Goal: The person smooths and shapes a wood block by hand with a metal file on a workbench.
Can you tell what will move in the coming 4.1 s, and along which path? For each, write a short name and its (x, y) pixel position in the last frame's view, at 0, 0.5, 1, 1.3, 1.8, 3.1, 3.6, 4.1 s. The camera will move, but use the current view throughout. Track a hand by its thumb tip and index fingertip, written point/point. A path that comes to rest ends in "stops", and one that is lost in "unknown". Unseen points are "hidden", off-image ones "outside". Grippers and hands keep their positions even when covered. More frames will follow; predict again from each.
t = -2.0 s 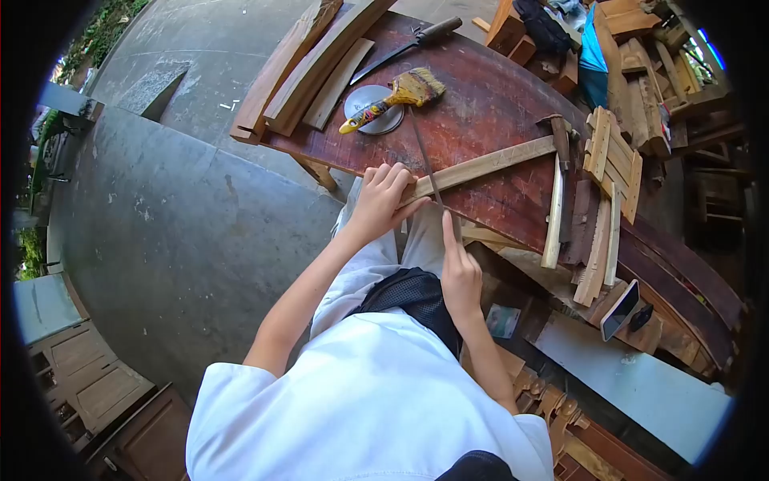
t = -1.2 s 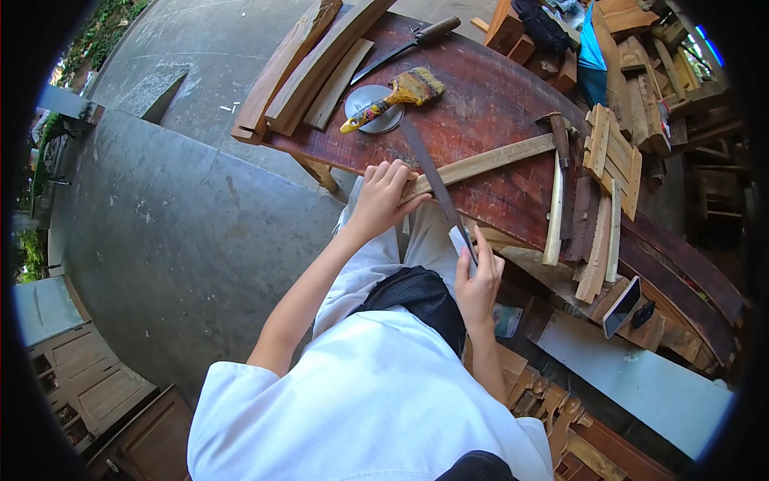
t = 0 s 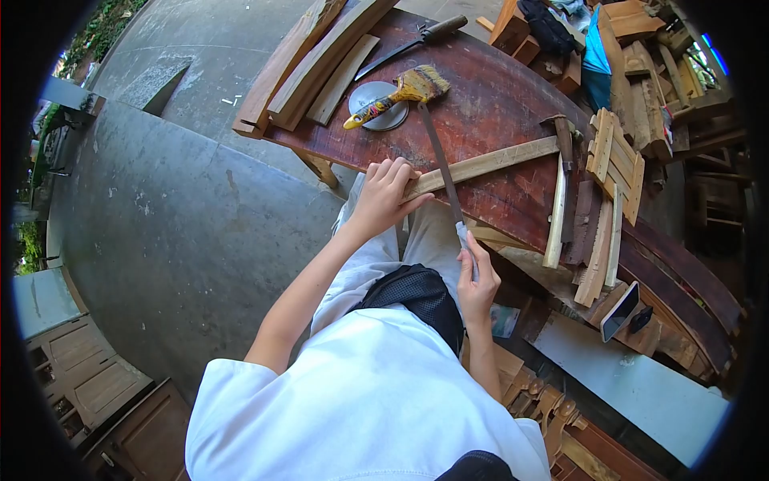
flat metal file with white handle: (451, 189) (442, 196) (439, 195) (437, 185) (438, 189) (442, 201) (447, 215) (448, 216)
right hand: (465, 250)/(468, 233) (461, 261)/(461, 242) (458, 261)/(455, 242) (456, 252)/(456, 229) (458, 255)/(456, 232) (461, 268)/(460, 247) (463, 275)/(462, 256) (464, 276)/(464, 259)

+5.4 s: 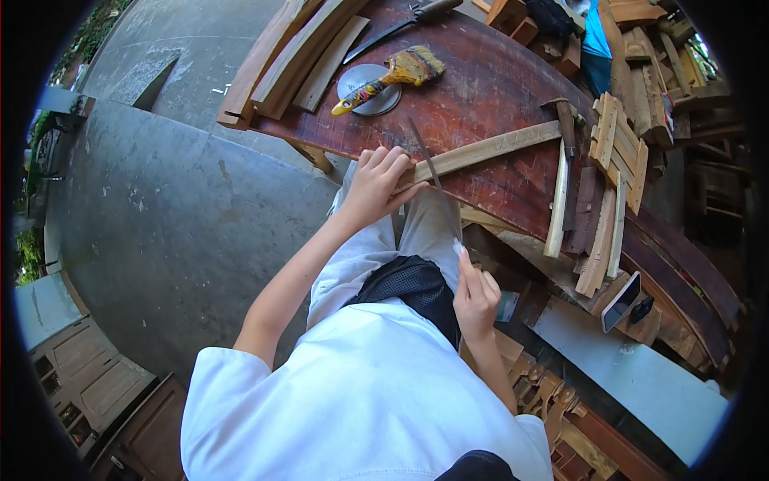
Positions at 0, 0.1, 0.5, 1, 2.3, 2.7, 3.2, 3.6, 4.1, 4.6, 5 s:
flat metal file with white handle: (443, 202) (435, 181) (437, 183) (432, 171) (437, 184) (435, 182) (438, 187) (436, 184) (442, 198) stops
right hand: (463, 266)/(461, 245) (459, 255)/(456, 231) (460, 256)/(457, 233) (459, 245)/(455, 220) (456, 256)/(454, 233) (454, 251)/(452, 227) (459, 257)/(457, 235) (459, 253)/(457, 231) (460, 262)/(460, 241) stops

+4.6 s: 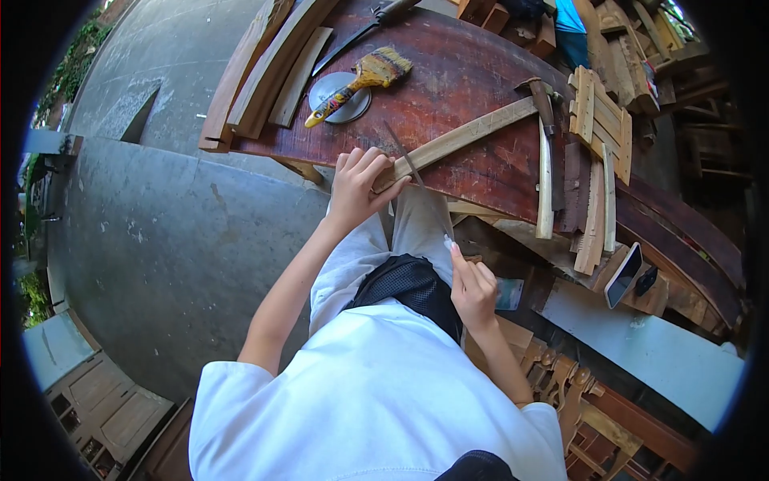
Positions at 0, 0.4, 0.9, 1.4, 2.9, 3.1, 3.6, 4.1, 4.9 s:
flat metal file with white handle: (428, 200) (426, 195) (429, 198) (423, 183) (421, 183) (423, 187) (416, 175) (412, 171) (418, 182)
right hand: (455, 258)/(449, 236) (453, 257)/(448, 233) (456, 260)/(451, 238) (452, 248)/(446, 224) (451, 250)/(444, 227) (450, 251)/(446, 229) (445, 239)/(440, 215) (443, 236)/(437, 211) (446, 246)/(442, 224)

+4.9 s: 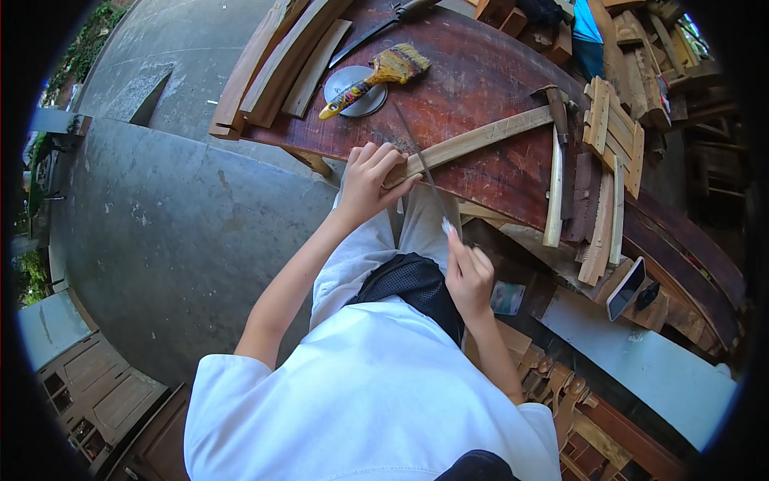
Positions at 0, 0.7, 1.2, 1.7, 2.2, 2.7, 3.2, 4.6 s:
flat metal file with white handle: (430, 182) (426, 174) (427, 169) (428, 174) (437, 191) (445, 204) (431, 176) (438, 190)
right hand: (454, 248)/(451, 225) (454, 241)/(451, 214) (455, 237)/(452, 211) (453, 240)/(450, 216) (460, 257)/(458, 233) (467, 268)/(466, 246) (456, 245)/(454, 220) (463, 260)/(462, 242)

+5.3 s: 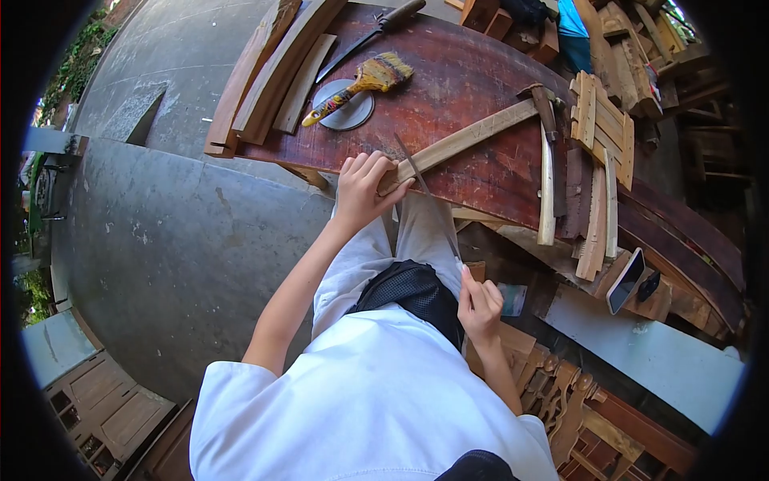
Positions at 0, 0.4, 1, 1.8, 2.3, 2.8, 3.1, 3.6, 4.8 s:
flat metal file with white handle: (440, 216) (418, 179) (415, 173) (421, 181) (416, 174) (428, 173) (443, 171) (475, 157) (463, 52)
left hand: (408, 184)/(392, 169) (407, 183)/(391, 169) (407, 183)/(391, 170) (406, 183)/(391, 171) (407, 185)/(390, 171) (410, 186)/(393, 171) (408, 193)/(394, 165) (375, 151)/(352, 129) (293, 94)/(307, 105)
right hand: (465, 279)/(463, 265) (449, 245)/(444, 224) (445, 237)/(441, 217) (451, 247)/(447, 228) (446, 237)/(443, 220) (453, 235)/(451, 219) (468, 245)/(471, 229) (492, 230)/(498, 214) (474, 100)/(477, 86)

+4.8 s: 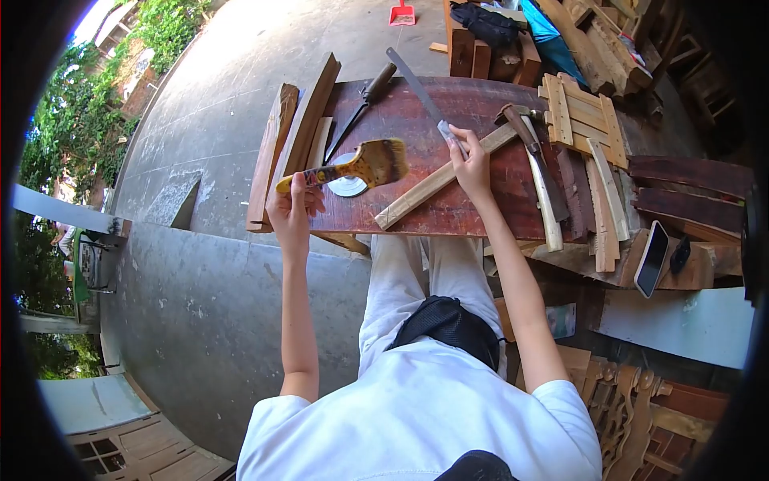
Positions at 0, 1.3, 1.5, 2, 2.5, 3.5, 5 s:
yellow-handled paintbrush: (350, 170) (350, 187) (364, 181) (378, 182) (377, 179) (367, 178) (336, 167)
left hand: (300, 176)/(314, 182) (309, 176)/(320, 191) (343, 162)/(346, 171) (381, 169)/(379, 181) (376, 163)/(372, 179) (371, 160)/(368, 183) (313, 176)/(331, 180)

